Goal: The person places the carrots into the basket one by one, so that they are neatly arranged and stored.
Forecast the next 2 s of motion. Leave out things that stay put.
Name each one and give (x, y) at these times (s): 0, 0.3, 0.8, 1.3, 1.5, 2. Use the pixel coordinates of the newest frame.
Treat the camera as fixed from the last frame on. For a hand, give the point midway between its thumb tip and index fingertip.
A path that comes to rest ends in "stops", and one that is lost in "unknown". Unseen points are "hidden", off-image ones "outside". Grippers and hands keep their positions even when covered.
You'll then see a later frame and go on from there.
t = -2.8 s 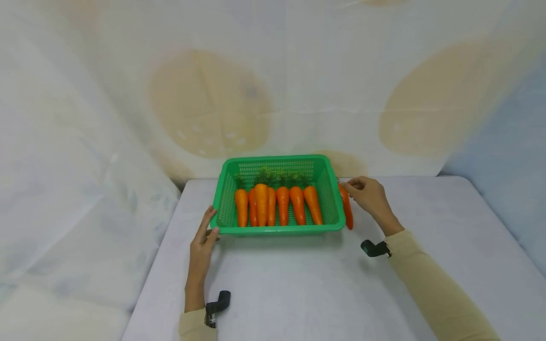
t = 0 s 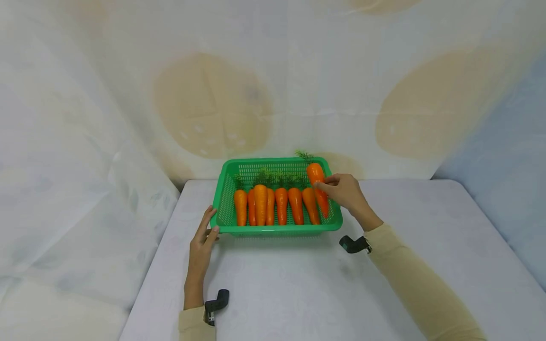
orange carrot with green leaves: (320, 189) (310, 189) (300, 191) (295, 194) (290, 193) (283, 198)
right hand: (321, 183) (312, 184) (302, 186) (296, 188) (292, 190) (284, 196)

